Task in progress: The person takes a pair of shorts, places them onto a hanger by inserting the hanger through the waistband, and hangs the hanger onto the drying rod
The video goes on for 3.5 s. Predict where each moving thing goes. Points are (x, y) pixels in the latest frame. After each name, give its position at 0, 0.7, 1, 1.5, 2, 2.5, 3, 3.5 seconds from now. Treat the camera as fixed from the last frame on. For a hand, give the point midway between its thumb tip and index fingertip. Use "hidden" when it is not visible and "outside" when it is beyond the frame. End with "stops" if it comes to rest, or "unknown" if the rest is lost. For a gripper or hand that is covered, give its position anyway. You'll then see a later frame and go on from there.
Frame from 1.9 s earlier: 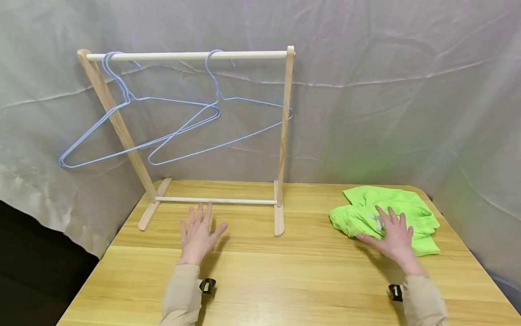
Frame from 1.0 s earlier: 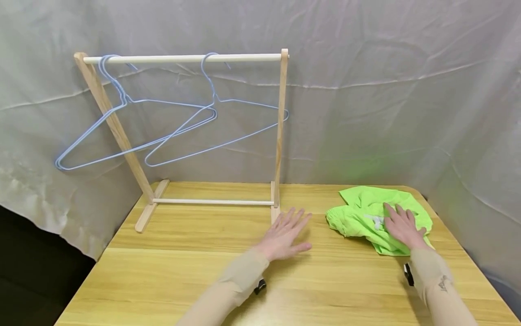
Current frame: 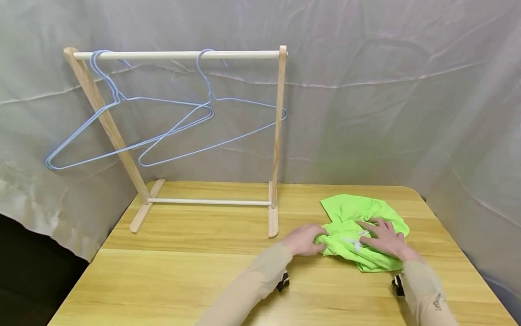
neon green shorts: (361, 232) (325, 242) (311, 241) (302, 241) (300, 242) (294, 238) (288, 227) (291, 185)
left hand: (329, 241) (284, 242) (266, 238) (257, 231) (254, 233) (244, 218) (235, 194) (222, 129)
right hand: (359, 230) (332, 238) (322, 239) (322, 230) (333, 223) (335, 234) (340, 207) (369, 139)

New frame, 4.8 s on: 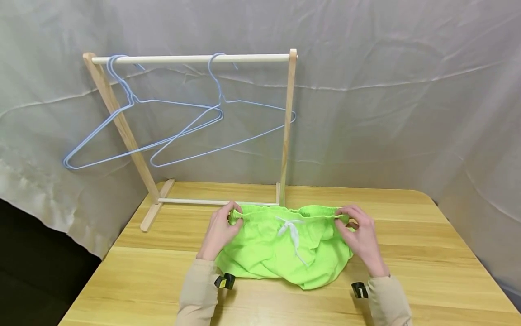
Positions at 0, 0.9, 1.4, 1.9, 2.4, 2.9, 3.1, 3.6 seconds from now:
left hand: (243, 217) (244, 210) (248, 229) (233, 201) (183, 124) (198, 106) (207, 107) (216, 110)

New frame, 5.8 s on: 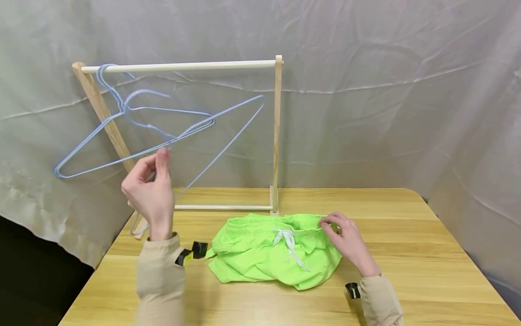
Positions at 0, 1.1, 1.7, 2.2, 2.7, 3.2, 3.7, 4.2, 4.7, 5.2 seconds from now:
light blue wire hanger: (189, 156) (210, 195) (233, 206) (245, 210) (252, 211) (257, 213) (276, 216) (288, 218) (295, 220) (298, 224)
left hand: (169, 152) (191, 195) (220, 198) (233, 201) (242, 204) (248, 205) (268, 212) (277, 217) (283, 219) (286, 220)
right hand: (322, 224) (324, 221) (324, 219) (324, 220) (322, 215) (321, 215) (319, 216) (317, 217) (313, 218) (311, 220)

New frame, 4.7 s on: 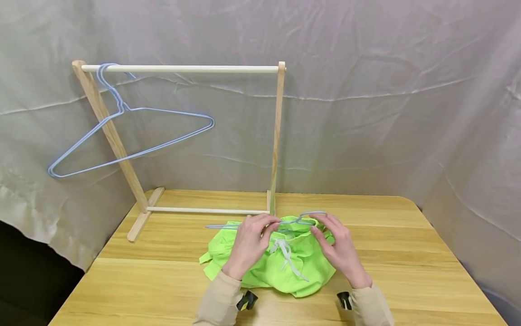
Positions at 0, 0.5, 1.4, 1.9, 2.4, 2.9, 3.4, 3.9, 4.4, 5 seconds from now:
neon green shorts: (274, 257) (275, 259) (285, 263) (288, 266) stops
light blue wire hanger: (294, 225) (297, 229) (309, 225) (312, 223) (313, 224) (313, 224) (312, 224) (312, 225) (315, 225) (320, 222)
left hand: (282, 224) (285, 225) (288, 232) (282, 245) (276, 248) (274, 243) (271, 240) (267, 247) (266, 241) (263, 238)
right hand: (312, 223) (309, 226) (319, 221) (322, 220) (323, 220) (324, 219) (323, 220) (323, 222) (326, 221) (331, 219)

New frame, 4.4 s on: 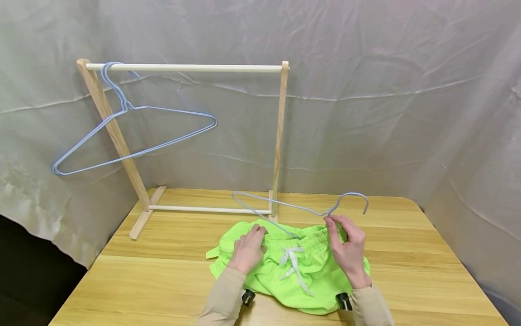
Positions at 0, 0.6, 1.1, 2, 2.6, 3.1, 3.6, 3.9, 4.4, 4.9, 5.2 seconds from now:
light blue wire hanger: (317, 225) (322, 222) (329, 221) (338, 217) (326, 223) (322, 225) (313, 230) (307, 234) (299, 236) (296, 233) (291, 229)
left hand: (268, 241) (265, 238) (254, 237) (243, 228) (234, 210) (240, 210) (243, 227) (252, 233) (273, 239) (267, 234) (260, 230)
right hand: (328, 221) (334, 219) (340, 217) (352, 215) (336, 222) (332, 224) (323, 229) (316, 231) (307, 233) (312, 233) (315, 230)

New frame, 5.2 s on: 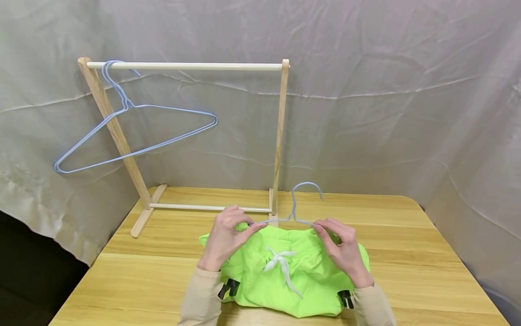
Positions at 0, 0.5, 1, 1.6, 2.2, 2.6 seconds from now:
neon green shorts: (284, 271) (282, 267) (280, 265) (278, 263) (265, 250) (241, 235)
light blue wire hanger: (291, 227) (283, 222) (280, 218) (278, 215) (262, 203) (237, 182)
left hand: (261, 228) (252, 224) (248, 218) (246, 216) (230, 204) (202, 183)
right hand: (315, 228) (324, 222) (330, 219) (329, 217) (321, 198) (300, 155)

